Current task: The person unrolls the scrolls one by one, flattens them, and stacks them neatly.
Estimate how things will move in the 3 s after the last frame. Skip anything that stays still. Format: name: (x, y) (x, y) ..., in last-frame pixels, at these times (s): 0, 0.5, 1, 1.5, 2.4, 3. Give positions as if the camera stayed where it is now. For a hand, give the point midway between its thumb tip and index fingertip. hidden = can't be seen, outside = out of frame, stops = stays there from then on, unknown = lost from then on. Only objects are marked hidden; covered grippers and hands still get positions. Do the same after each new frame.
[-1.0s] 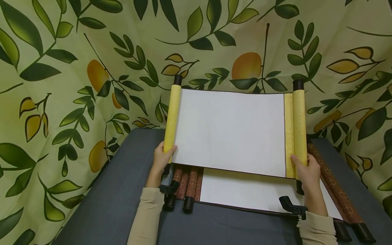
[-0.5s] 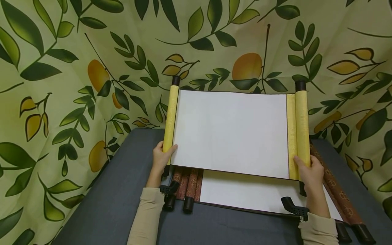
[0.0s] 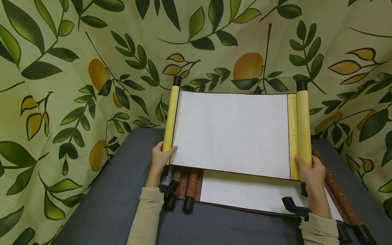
left hand: (175, 145) (173, 143) (171, 144) (169, 143) (168, 144) (165, 143)
right hand: (308, 157) (311, 158) (309, 158) (309, 158) (313, 158) (318, 159)

